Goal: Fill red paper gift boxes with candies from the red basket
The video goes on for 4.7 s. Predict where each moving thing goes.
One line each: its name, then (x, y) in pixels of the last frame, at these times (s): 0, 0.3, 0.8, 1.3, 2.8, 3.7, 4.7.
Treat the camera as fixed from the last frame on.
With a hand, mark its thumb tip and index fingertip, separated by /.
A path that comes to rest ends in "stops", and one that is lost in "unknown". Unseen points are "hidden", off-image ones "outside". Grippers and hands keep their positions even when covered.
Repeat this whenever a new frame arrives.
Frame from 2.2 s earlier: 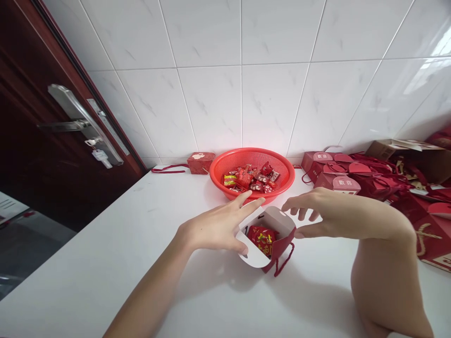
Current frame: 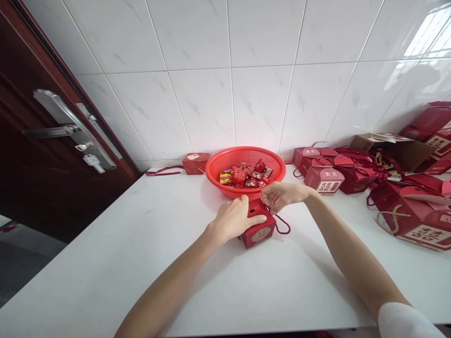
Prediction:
red gift box with cord handle: (256, 226) (257, 226) (256, 226) (269, 225) (334, 194) (336, 195) (342, 194)
left hand: (265, 216)/(247, 213) (264, 218)/(247, 212) (260, 199)/(257, 187) (279, 227)/(280, 178) (265, 198)/(262, 197) (266, 210)/(265, 209) (265, 216)/(265, 213)
right hand: (272, 219)/(272, 207) (268, 206)/(267, 197) (274, 186)/(274, 185) (269, 196)/(266, 198) (324, 188)/(342, 172) (323, 175)/(338, 172) (333, 188)/(354, 179)

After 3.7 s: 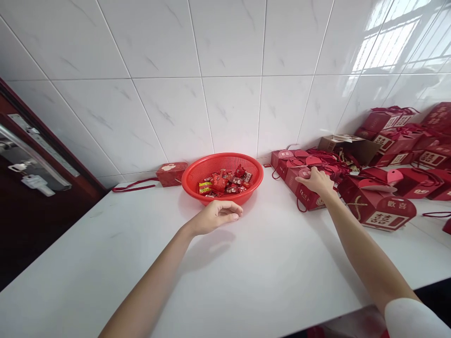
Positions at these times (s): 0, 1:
right hand: (296, 176)/(309, 172) (306, 188)/(323, 178)

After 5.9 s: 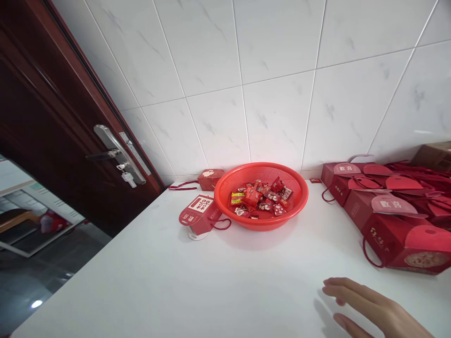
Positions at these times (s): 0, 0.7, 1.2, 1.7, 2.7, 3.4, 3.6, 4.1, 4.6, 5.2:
red gift box with gold emblem: hidden hidden (163, 224) (232, 264) (283, 260) (284, 273) (267, 244) (285, 276) (288, 269) (291, 262)
red gift box with gold emblem: hidden hidden (169, 246) (172, 229) stops

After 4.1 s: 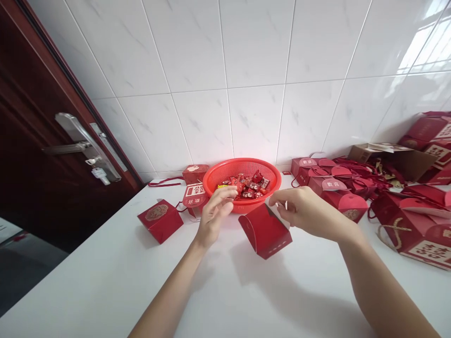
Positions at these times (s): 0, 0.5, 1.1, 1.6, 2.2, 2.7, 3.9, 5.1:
red gift box with gold emblem: (266, 230) (268, 228) (269, 227) (265, 222) (269, 233) (269, 235) (270, 225) (250, 259)
left hand: (232, 204)/(240, 197) (251, 234)/(258, 242) (252, 232)/(259, 217) (261, 236)/(260, 232) (254, 245)/(275, 245) (263, 249)/(266, 252) (263, 239)/(265, 246) (237, 271)/(246, 261)

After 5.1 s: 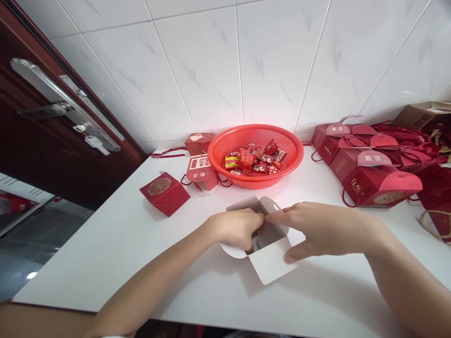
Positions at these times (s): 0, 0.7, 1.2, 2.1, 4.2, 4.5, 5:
red gift box with gold emblem: (262, 240) (258, 240) (257, 228) (252, 208) (303, 176) (302, 156) (287, 175)
left hand: (248, 251)/(258, 240) (247, 248)/(256, 234) (246, 228)/(256, 223) (254, 215)/(252, 214) (271, 167)/(266, 186) (254, 144)/(275, 147) (240, 157)/(255, 155)
right hand: (289, 258)/(276, 238) (285, 254)/(270, 234) (284, 252)/(281, 238) (278, 249)/(282, 239) (372, 137)/(353, 86) (333, 158)/(339, 97) (342, 160)/(315, 132)

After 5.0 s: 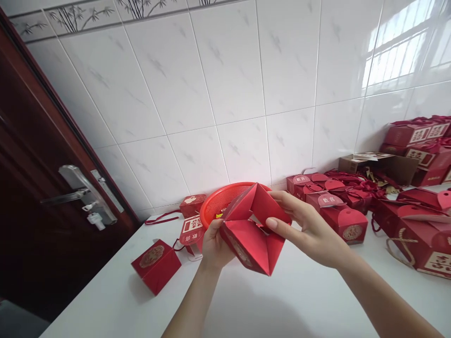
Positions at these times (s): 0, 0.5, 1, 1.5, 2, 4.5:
red gift box with gold emblem: (254, 229) (254, 238) (242, 216) (238, 221) (245, 228) (235, 226)
left hand: (225, 218)/(235, 216) (224, 226)/(234, 225) (211, 221)/(214, 217) (252, 255)/(260, 248) (286, 263)/(280, 241) (200, 222)/(222, 226)
right hand: (267, 219)/(257, 203) (266, 230)/(253, 196) (255, 243)/(256, 214) (264, 208)/(255, 188) (255, 205)/(240, 217) (246, 250)/(247, 221)

